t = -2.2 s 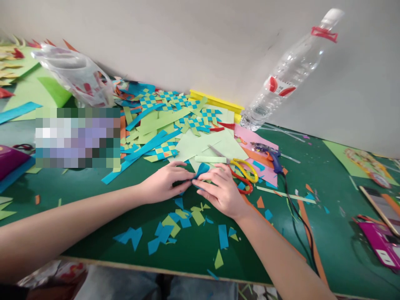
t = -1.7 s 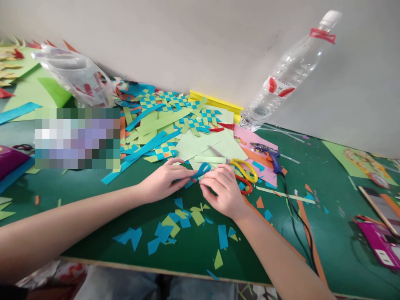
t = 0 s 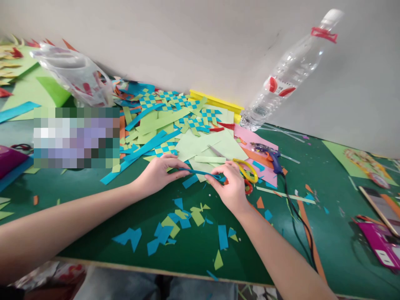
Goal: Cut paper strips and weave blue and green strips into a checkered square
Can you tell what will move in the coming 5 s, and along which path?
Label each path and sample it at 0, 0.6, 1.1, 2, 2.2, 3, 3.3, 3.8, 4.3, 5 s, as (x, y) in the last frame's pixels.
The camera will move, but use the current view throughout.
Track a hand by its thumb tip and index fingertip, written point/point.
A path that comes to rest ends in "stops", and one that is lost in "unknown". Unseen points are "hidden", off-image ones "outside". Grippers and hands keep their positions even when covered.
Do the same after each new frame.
blue paper strip: (201, 172) (199, 169) (200, 168) (198, 168) (198, 168) (194, 158) (194, 158) (194, 158) (194, 158) (205, 158)
blue paper strip: (191, 181) (191, 181) (191, 181) (191, 181) (191, 181) (199, 176) (200, 175) (199, 173) (198, 173) (196, 176)
left hand: (190, 173)/(189, 172) (187, 166)/(186, 169) (186, 164)/(185, 167) (189, 184)/(194, 181) (190, 186)/(194, 184) (190, 189)/(189, 187) (190, 189)/(187, 188) (188, 182)/(183, 182) (188, 189)/(185, 184) (187, 180)/(188, 178)
right hand: (208, 175)/(212, 177) (210, 173)/(213, 173) (211, 171)/(215, 174) (201, 182)/(204, 173) (205, 178)/(205, 180) (224, 164)/(221, 167) (229, 162)/(226, 165) (230, 162)/(227, 165) (228, 162)/(225, 165) (221, 166)/(219, 169)

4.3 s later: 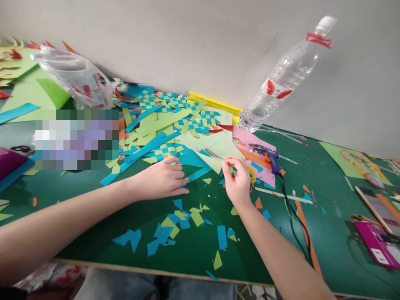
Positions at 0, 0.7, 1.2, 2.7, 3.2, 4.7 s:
blue paper strip: (194, 158) (204, 159) (203, 163) (197, 179) stops
blue paper strip: (198, 174) (195, 177) (192, 180) (198, 161) (202, 167) (198, 172)
left hand: (188, 190)/(184, 185) (187, 181)/(188, 179) (189, 188)/(191, 182) (189, 177)/(193, 176) (191, 175)/(196, 180) (190, 172)/(188, 178)
right hand: (226, 163)/(224, 166) (220, 167)/(218, 170) (212, 176)/(207, 172) (213, 176)/(208, 172) (199, 190)/(191, 176) (206, 177)/(209, 178)

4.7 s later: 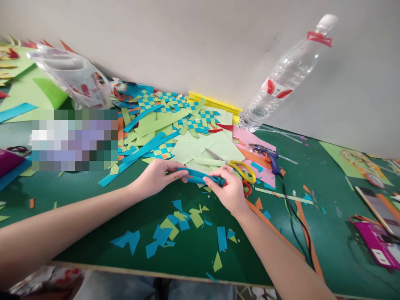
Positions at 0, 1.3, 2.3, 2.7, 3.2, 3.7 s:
scissors with yellow and red handles: (234, 167) (234, 167) (234, 167) (234, 167) (231, 168) (245, 152)
blue paper strip: (197, 173) (197, 169) (196, 170) (189, 169) (189, 166) (189, 164)
left hand: (189, 172)/(188, 178) (185, 166)/(186, 173) (188, 170)/(186, 177) (183, 162)/(180, 172) (184, 159)/(180, 168) (183, 159)/(178, 166)
right hand: (205, 177)/(209, 179) (210, 174)/(209, 174) (209, 177)/(207, 176) (207, 178)/(208, 180) (233, 180)/(238, 174) (246, 164)/(253, 153)

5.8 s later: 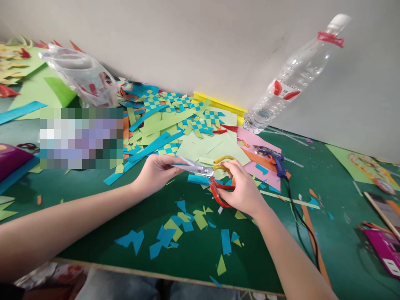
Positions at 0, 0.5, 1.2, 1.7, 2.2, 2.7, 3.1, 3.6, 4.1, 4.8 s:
scissors with yellow and red handles: (212, 172) (212, 173) (231, 156) (229, 159) (233, 161) stops
blue paper strip: (199, 180) (199, 180) (199, 180) (199, 180) (199, 180) (199, 180) (204, 185) (197, 194) stops
blue paper strip: (182, 165) (181, 163) (193, 167) (192, 165) (202, 169) (203, 175) (202, 183) (199, 184) (205, 186) (205, 186)
left hand: (185, 168)/(189, 167) (187, 168)/(190, 168) (189, 164)/(186, 167) (188, 161)/(184, 163) (192, 169)/(190, 163) (186, 163)/(186, 157) (184, 167)/(188, 157) (177, 157)/(185, 154) (186, 170)/(192, 169) (174, 148)/(178, 141)
right hand: (215, 185)/(218, 166) (217, 183)/(218, 167) (228, 169)/(237, 157) (234, 167)/(236, 157) (219, 176)/(215, 174) (214, 180)/(211, 175) (209, 189)/(205, 183) (205, 199)/(208, 199) (211, 183)/(209, 177) (216, 179)/(212, 178)

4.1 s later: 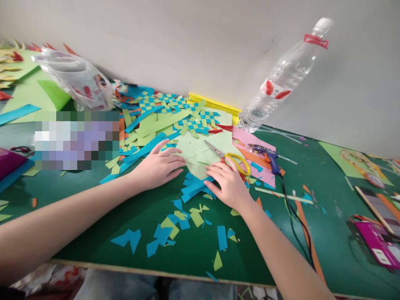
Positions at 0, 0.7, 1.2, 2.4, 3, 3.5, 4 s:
blue paper strip: (196, 182) (196, 182) (196, 182) (195, 176) (198, 167) stops
long blue paper strip: (146, 147) (146, 147) (146, 147) (148, 154) (186, 190) (189, 206) (193, 198)
left hand: (181, 169)/(188, 168) (169, 148)/(173, 141) (144, 134)/(150, 138) (157, 137)/(159, 125) (192, 179)/(201, 181) (195, 187)/(205, 187) (196, 199)/(201, 178)
right hand: (206, 181)/(205, 176) (211, 177)/(207, 176) (224, 174)/(211, 173) (213, 175)/(207, 175) (214, 176)/(205, 169) (196, 196)/(199, 179) (201, 188)/(198, 174)

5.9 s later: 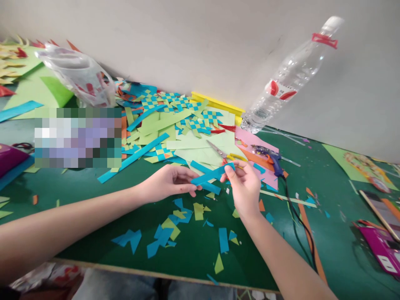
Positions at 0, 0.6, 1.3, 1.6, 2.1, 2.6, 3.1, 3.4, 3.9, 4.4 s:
long blue paper strip: (209, 175) (205, 169) (202, 169) (202, 168) (201, 168) (201, 169) (204, 169) (200, 175) (198, 179) (199, 180)
left hand: (198, 189)/(202, 183) (191, 168)/(190, 170) (186, 162)/(187, 164) (185, 163)/(187, 165) (184, 161)/(186, 163) (187, 165)/(187, 162) (190, 176)/(195, 171) (190, 180)/(198, 173) (190, 181)/(199, 174) (188, 176)/(194, 172)
right hand: (227, 166)/(230, 165) (218, 173)/(223, 164) (213, 174)/(213, 170) (213, 174)/(215, 173) (215, 172)/(216, 172) (218, 173)/(216, 170) (214, 176)/(213, 174) (212, 178)/(207, 176) (210, 180)/(207, 184) (209, 178)/(208, 174)

